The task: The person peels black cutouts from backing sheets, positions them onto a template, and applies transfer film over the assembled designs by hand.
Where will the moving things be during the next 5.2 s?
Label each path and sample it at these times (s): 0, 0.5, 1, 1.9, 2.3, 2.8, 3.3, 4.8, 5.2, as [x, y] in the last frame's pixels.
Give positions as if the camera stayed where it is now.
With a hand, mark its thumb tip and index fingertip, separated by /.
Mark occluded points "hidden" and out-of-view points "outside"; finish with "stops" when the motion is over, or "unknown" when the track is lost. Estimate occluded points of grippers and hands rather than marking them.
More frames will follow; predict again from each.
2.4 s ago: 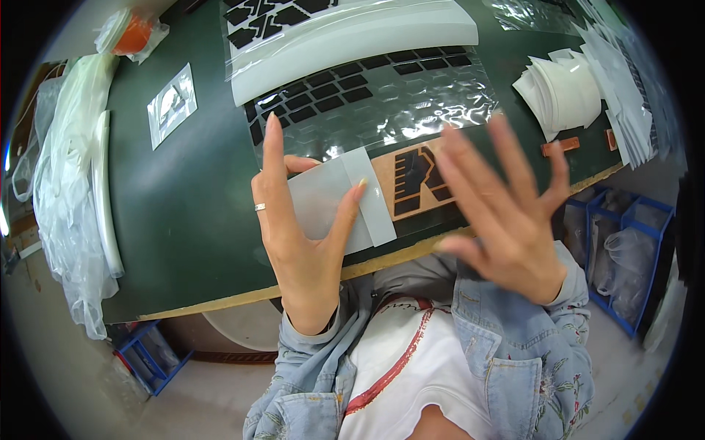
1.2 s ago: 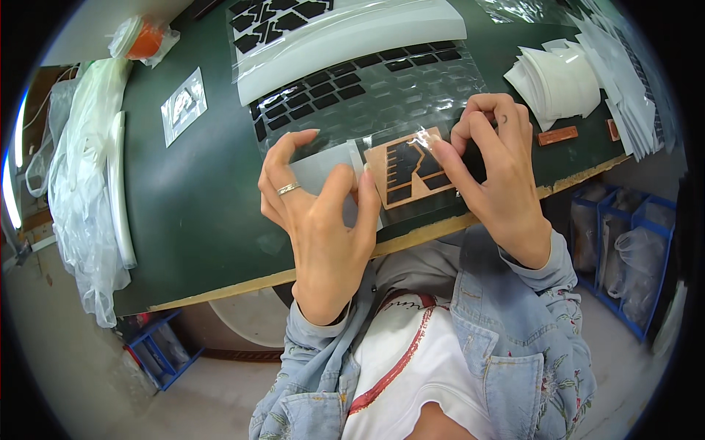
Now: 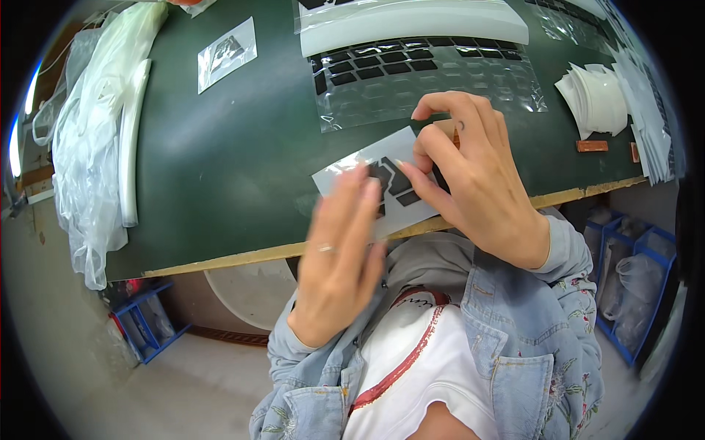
transfer film sheet with white backing: [374, 185] [379, 184] [358, 215] [215, 72] stops
assembled black cutout design: [390, 185] [396, 182] [355, 213] [217, 68] stops
orange template card: [446, 134] [446, 134] [446, 134] [446, 134] [446, 134] [476, 149] [473, 151] [473, 144] [459, 145]
large black cutout: hidden hidden outside outside [433, 28] [482, 142] [471, 148] [467, 142] [467, 142]
small black cutout: hidden hidden hidden hidden hidden hidden hidden [457, 81] [466, 170]
left hand: [375, 241]/[362, 180] [390, 254]/[385, 190] [287, 231]/[295, 207] [327, 54]/[341, 24] [344, 59]/[345, 29] [428, 194]/[467, 155] [427, 231]/[468, 163] [412, 189]/[425, 144] [423, 218]/[449, 180]
right hand: [419, 167]/[432, 158] [413, 224]/[402, 144] [525, 150]/[508, 131] outside outside [493, 128]/[492, 125] [509, 180]/[498, 147] [470, 83]/[474, 74] [490, 172]/[483, 158]

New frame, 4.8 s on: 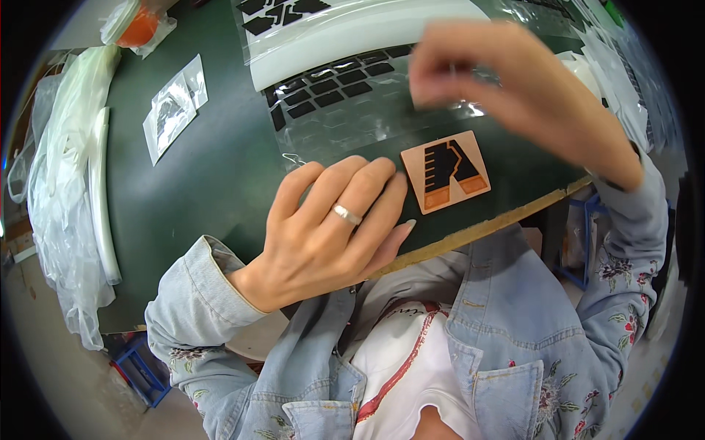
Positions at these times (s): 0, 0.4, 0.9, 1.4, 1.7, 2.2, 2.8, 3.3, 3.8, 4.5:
orange template card: [445, 172] [430, 173] [443, 173] [440, 175] [441, 176] [449, 172] [443, 172] [440, 170] [436, 171] [445, 172]
small black cutout: [423, 107] [441, 200] hidden hidden hidden [435, 199] stops
small black cutout: hidden hidden hidden [561, 19] [568, 19] [477, 189] [472, 188] stops
left hand: [386, 223]/[394, 176] [401, 252]/[423, 209] [393, 265]/[430, 209] [393, 268]/[427, 200] [392, 269]/[430, 201] [419, 258]/[448, 206] [409, 252]/[449, 198] [412, 253]/[445, 193] [408, 258]/[455, 195] [413, 285]/[462, 232]
right hand: [437, 105]/[440, 94] [466, 195]/[458, 183] unknown

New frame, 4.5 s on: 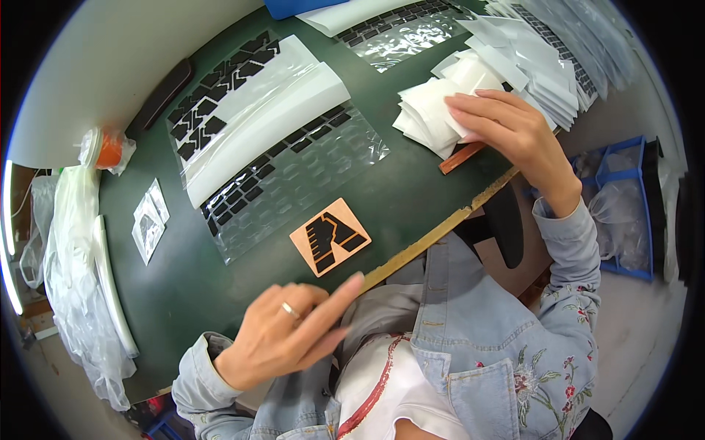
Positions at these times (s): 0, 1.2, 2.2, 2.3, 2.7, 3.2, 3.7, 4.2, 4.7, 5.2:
small clear film: [468, 110] [353, 263] [361, 300] [361, 308] [356, 308] [343, 389] [349, 248] [332, 235] [334, 235] [325, 228]
small white backing paper: [468, 110] [354, 263] [362, 302] [362, 310] [358, 311] [287, 359] hidden hidden hidden hidden
left hand: [336, 330]/[353, 282] [354, 297]/[364, 250] [353, 313]/[346, 272] [350, 317]/[344, 276] [339, 323]/[341, 282] [267, 369]/[267, 367] [304, 348]/[312, 337] [307, 250]/[302, 268] [308, 249]/[300, 266] [291, 272]/[288, 287]
right hand: [472, 133]/[458, 103] [388, 303]/[372, 279] [357, 282]/[328, 278] [353, 283]/[328, 285] [351, 298]/[340, 300] [375, 369]/[370, 372] [348, 219]/[352, 201] [340, 213]/[335, 183] [343, 217]/[332, 173] [335, 317]/[307, 256]

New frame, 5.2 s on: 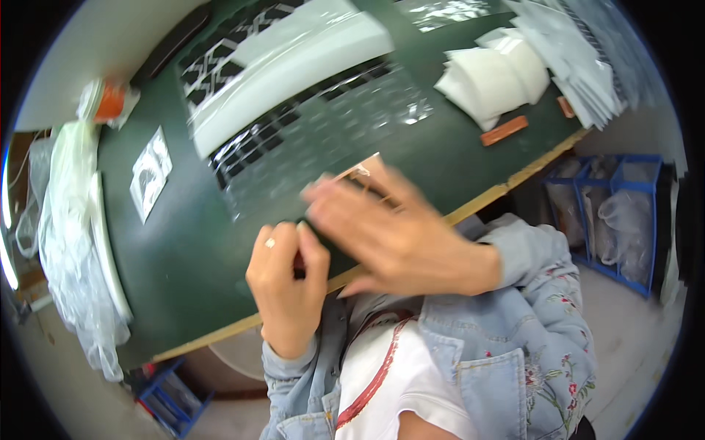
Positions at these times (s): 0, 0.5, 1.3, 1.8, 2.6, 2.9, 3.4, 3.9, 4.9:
transfer film sheet with white backing: hidden [584, 104] [565, 134] [416, 232] [404, 235] [415, 272] [409, 284] [389, 280] [432, 333]
left hand: [310, 233]/[306, 250] [354, 249]/[377, 226] [444, 281]/[464, 221] [421, 290]/[402, 164] [378, 241]/[395, 225] [382, 260]/[389, 240] [380, 272]/[378, 278] [355, 272]/[355, 291] [396, 299]/[375, 267]
right hand: [353, 285]/[331, 216] [590, 116]/[604, 115] [576, 172]/[586, 162] [432, 208]/[435, 176] [408, 231]/[382, 182] [413, 234]/[391, 218] [379, 239]/[353, 234] [389, 260]/[357, 231] [411, 292]/[403, 270]

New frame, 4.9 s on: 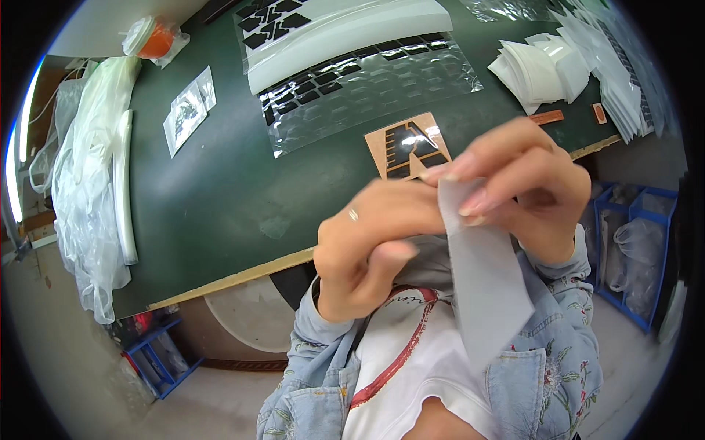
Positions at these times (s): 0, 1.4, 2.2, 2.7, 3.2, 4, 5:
transfer film sheet with white backing: [483, 275] [389, 214] [383, 218] [383, 238] [368, 207] [348, 184] [348, 173]
left hand: [441, 244]/[427, 205] [350, 215]/[316, 223] [435, 253]/[341, 178] [440, 265]/[332, 168] [367, 195]/[338, 185] [355, 164]/[296, 119] [349, 159]/[299, 105]
right hand: [464, 230]/[459, 206] [495, 173]/[497, 136] [449, 243]/[451, 189] [445, 251]/[427, 222] [482, 189]/[474, 150] [449, 145]/[445, 111] [443, 147]/[454, 79]

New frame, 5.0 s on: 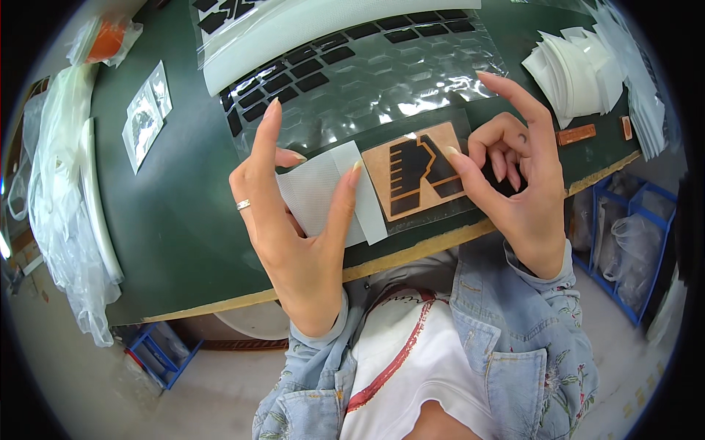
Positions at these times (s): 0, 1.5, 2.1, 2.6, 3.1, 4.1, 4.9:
large black cutout: [414, 163] [414, 163] [418, 163] [350, 263] [313, 241] [322, 226] hidden
small black cutout: [405, 202] [405, 202] [406, 208] [337, 288] [323, 270] hidden hidden
small black cutout: [448, 188] [448, 188] [450, 188] [394, 295] [346, 249] [352, 239] hidden
small clear film: [415, 168] [415, 168] [419, 172] [357, 271] [317, 247] [325, 231] hidden
transfer film sheet with white backing: [342, 198] [338, 189] [338, 197] [309, 235] [318, 237] [326, 226] [152, 146]
left hand: [341, 172]/[271, 111] [367, 176]/[340, 191] [360, 187]/[349, 200] [278, 261]/[274, 282] [305, 269]/[241, 250] [321, 281]/[321, 254] [173, 74]/[171, 55]
right hand: [459, 159]/[481, 75] [470, 154]/[491, 150] [467, 140]/[487, 153] [412, 278]/[458, 286] [351, 222]/[360, 221] [395, 298]/[375, 251] outside

